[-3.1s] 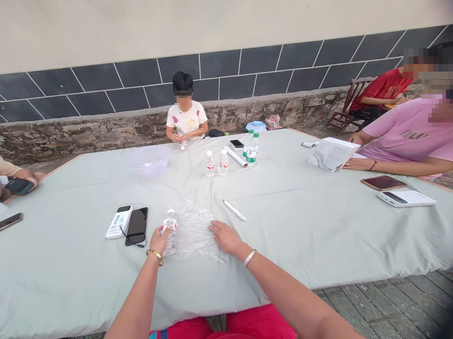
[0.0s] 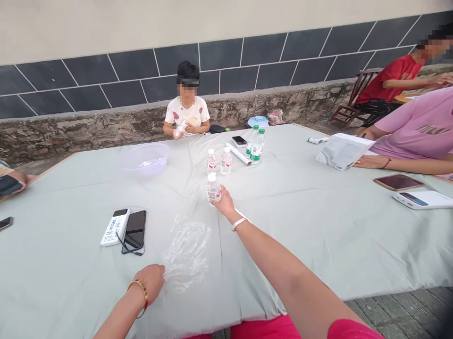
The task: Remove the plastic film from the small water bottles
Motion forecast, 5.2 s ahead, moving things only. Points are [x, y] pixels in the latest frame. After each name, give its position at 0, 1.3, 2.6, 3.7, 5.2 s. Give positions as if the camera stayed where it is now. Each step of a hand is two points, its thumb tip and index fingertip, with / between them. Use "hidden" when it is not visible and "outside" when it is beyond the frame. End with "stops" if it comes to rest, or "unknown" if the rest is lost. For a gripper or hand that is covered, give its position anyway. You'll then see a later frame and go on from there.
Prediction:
small red-label water bottle: [214, 188] [213, 173] stops
small red-label water bottle: [180, 130] [180, 130] [180, 130] [180, 130] [182, 180]
clear plastic film: [185, 254] [190, 238] [153, 152] hidden hidden
clear plastic film: hidden [187, 158] [187, 158] [187, 158] [190, 188]
left hand: [161, 279]/[161, 284] [188, 227]/[192, 239] [155, 161]/[154, 159] [186, 259]/[192, 253] [188, 261]/[195, 256]
right hand: [212, 201]/[218, 189] [195, 236]/[190, 240] [208, 249]/[200, 250] [206, 198]/[209, 191] [189, 199]/[194, 193]

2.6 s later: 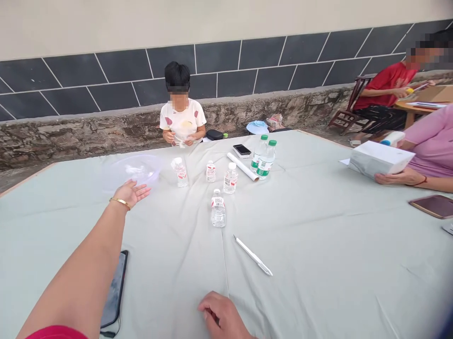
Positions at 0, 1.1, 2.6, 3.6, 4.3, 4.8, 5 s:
small red-label water bottle: [180, 172] [180, 172] [182, 219] [211, 300] [210, 302] stops
clear plastic film: [180, 172] [180, 172] [183, 218] [212, 302] [211, 306] stops
white pen-shaped cutter: [253, 256] [253, 256] [253, 256] [246, 253] [236, 291] [263, 312] [250, 270]
left hand: [138, 182]/[137, 179] [177, 332]/[187, 320] [182, 327]/[191, 318] [203, 297]/[203, 298] [204, 305]/[202, 302] [203, 306]/[202, 304] [202, 306]/[201, 300]
right hand: [209, 316]/[197, 320] [204, 227]/[207, 215] [183, 231]/[189, 221] [254, 260]/[254, 252] [240, 294]/[232, 278] [280, 319]/[265, 301] [262, 280]/[254, 265]

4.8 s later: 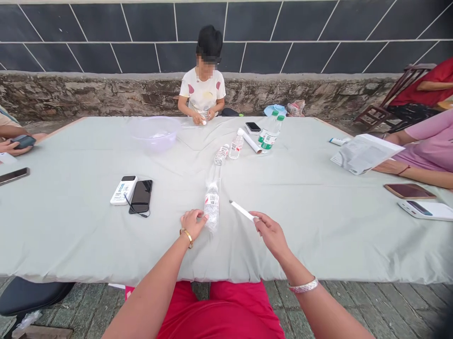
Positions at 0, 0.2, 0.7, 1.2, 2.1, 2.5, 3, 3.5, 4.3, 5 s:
small red-label water bottle: [212, 205] [210, 205] [208, 208] [201, 202] [211, 203] [215, 206] [215, 204] [202, 210] [177, 209] [191, 208]
clear plastic film: [212, 209] [210, 209] [207, 210] [203, 203] [213, 208] [217, 213] [217, 211] [208, 229] [199, 223] [193, 221]
white pen-shaped cutter: [243, 212] [240, 200] [244, 203] stops
left hand: [205, 215]/[203, 216] [204, 215]/[203, 214] [199, 209]/[195, 203] [196, 205]/[192, 206] [213, 223]/[214, 225] [210, 209]/[209, 210] [214, 212]/[205, 199] [192, 216]/[190, 206] [164, 212]/[168, 214] [162, 215]/[165, 211]
right hand: [253, 218]/[246, 215] [247, 209]/[244, 203] [208, 210]/[210, 214] [208, 211]/[209, 216] [210, 199]/[213, 198] [228, 198]/[225, 200] [215, 191]/[215, 180] [209, 212]/[207, 204] [219, 209]/[214, 205] [187, 208]/[193, 191]

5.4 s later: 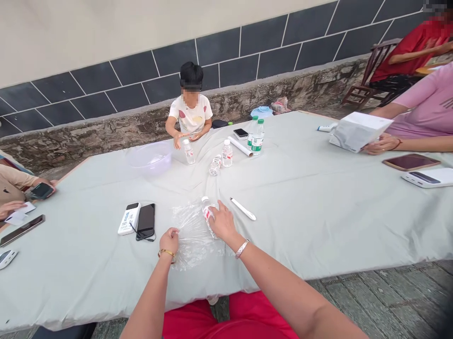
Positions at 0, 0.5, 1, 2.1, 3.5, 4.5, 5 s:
small red-label water bottle: [210, 216] [224, 208] [223, 195] stops
clear plastic film: [193, 235] [200, 234] [189, 253] [177, 248] [179, 249] [181, 239] [151, 162]
left hand: [176, 233]/[179, 231] [180, 236]/[181, 237] [161, 261]/[163, 259] [158, 239]/[156, 235] [174, 237]/[180, 246] [182, 237]/[178, 233] [148, 166]/[149, 163]
right hand: [209, 217]/[208, 208] [220, 215]/[227, 201] [220, 204]/[224, 194] unknown

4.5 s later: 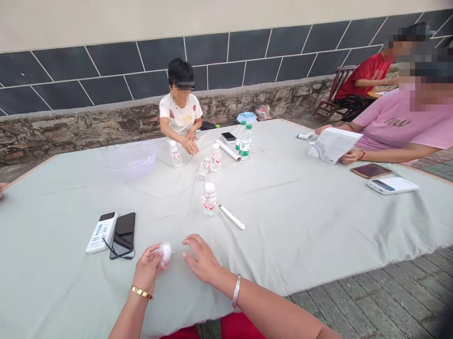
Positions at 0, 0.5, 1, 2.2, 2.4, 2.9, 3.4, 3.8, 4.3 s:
small red-label water bottle: [209, 200] [209, 200] [209, 200] [203, 160] stops
small red-label water bottle: [176, 154] [176, 154] [176, 154] [176, 154] [176, 154] [177, 152] [182, 182] [190, 231] [194, 230]
clear plastic film: [164, 253] [132, 164] hidden hidden hidden hidden hidden hidden hidden
clear plastic film: [176, 154] [176, 154] [176, 154] [176, 154] [176, 154] [177, 152] [181, 181] [188, 229] [194, 230]
white pen-shaped cutter: [232, 218] [232, 218] [232, 218] [232, 218] [232, 218] [232, 218] [232, 218] [232, 218] [225, 210]
left hand: [166, 251]/[161, 246] [128, 169]/[128, 166] [165, 223]/[164, 223] [169, 266]/[170, 247] [169, 266]/[170, 248] unknown
right hand: [185, 256]/[182, 246] [200, 261]/[191, 264] [202, 258]/[192, 255] [204, 176]/[209, 171] [191, 188]/[188, 186] [176, 162]/[185, 155] unknown

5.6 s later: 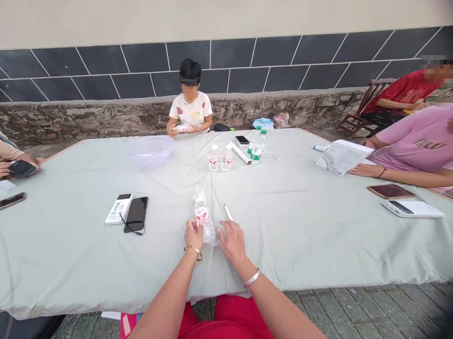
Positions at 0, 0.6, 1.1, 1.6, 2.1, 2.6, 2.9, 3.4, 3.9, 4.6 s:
small red-label water bottle: [204, 219] [203, 221] [207, 219] [201, 218] [181, 219] [172, 221] [165, 222] [197, 224] [195, 223] [208, 174]
clear plastic film: [204, 219] [207, 223] [207, 219] [203, 221] [197, 228] [194, 226] [195, 222] [183, 214] [176, 217] [182, 220]
right hand: [219, 227]/[220, 222] [223, 223]/[222, 228] [209, 226]/[208, 212] [211, 227]/[208, 216] [215, 231]/[209, 219] [214, 230]/[209, 222] [217, 231]/[213, 229] [191, 224]/[189, 219] [190, 237]/[193, 218] [200, 182]/[211, 178]

